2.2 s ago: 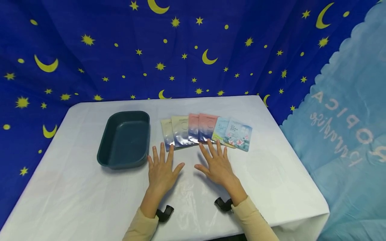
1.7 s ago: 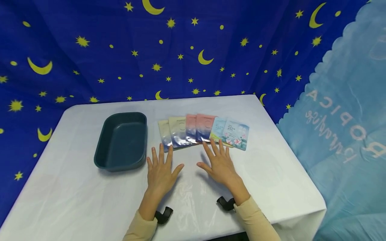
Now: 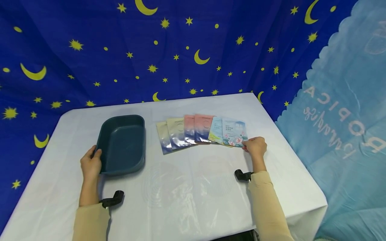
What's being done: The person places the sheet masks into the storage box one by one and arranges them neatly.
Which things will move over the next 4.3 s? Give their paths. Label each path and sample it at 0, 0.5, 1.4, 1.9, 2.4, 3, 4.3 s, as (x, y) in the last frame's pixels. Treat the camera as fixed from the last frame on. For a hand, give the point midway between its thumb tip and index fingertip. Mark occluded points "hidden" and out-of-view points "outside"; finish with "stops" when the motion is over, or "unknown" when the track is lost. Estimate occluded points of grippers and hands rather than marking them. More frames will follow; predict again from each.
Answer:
light blue floral sheet mask: (235, 133) (235, 131) (222, 117) (191, 113) (153, 118) (131, 131) (127, 148)
right hand: (245, 142) (247, 139) (234, 126) (204, 121) (168, 124) (140, 130) (158, 129)

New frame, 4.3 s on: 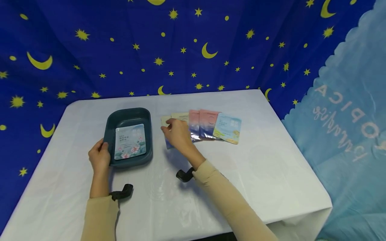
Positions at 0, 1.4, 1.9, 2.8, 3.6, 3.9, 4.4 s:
light blue and yellow sheet mask: (227, 128) (228, 127) (228, 128) (233, 119) (204, 107) (171, 109) (135, 126)
right hand: (163, 124) (233, 135) (233, 136) (242, 126) (214, 114) (184, 115) (146, 127)

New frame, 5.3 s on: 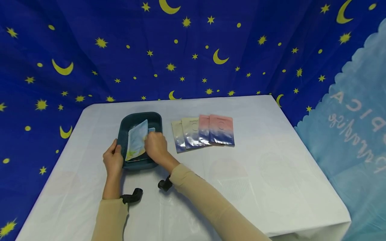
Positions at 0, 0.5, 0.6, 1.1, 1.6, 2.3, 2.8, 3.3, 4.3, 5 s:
pink and navy sheet mask: (221, 130) (221, 130) (221, 130) (221, 130) (221, 130) (220, 130) (219, 129) (225, 118) (160, 118) (137, 138)
right hand: (146, 142) (164, 131) (172, 129) (225, 126) (227, 137) (225, 139) (230, 137) (235, 127) (172, 124) (144, 139)

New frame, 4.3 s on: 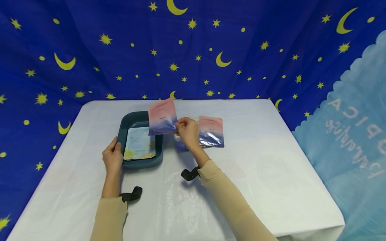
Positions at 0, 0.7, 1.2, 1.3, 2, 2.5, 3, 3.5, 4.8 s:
pink and navy sheet mask: (163, 117) (139, 136) (147, 144) stops
pink and navy sheet mask: (211, 131) (211, 131) (211, 131) (211, 131) (211, 131) (213, 130) (213, 131) (212, 128) (165, 118)
right hand: (175, 124) (145, 138) (161, 133) (170, 131) (217, 137) (216, 139) (217, 140) (222, 137) (177, 124)

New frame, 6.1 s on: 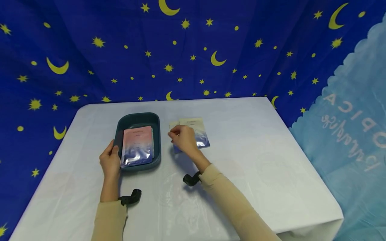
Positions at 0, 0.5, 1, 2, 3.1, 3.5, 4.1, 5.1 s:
cream and navy sheet mask: (197, 131) (197, 131) (197, 131) (193, 132) (194, 112) (181, 110) (149, 129) (136, 146)
right hand: (168, 132) (211, 129) (210, 138) (204, 142) (209, 121) (195, 119) (162, 132) (154, 138)

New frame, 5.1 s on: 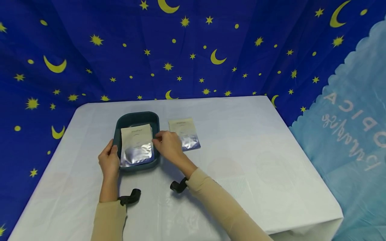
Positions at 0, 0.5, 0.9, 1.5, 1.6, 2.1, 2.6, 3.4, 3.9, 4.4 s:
cream and navy sheet mask: (186, 134) (186, 134) (186, 134) (184, 135) (183, 135) (186, 130) (193, 107) (160, 119) (141, 135) (137, 145)
right hand: (154, 138) (191, 133) (191, 143) (194, 142) (194, 142) (199, 135) (205, 118) (173, 126) (153, 137) (146, 143)

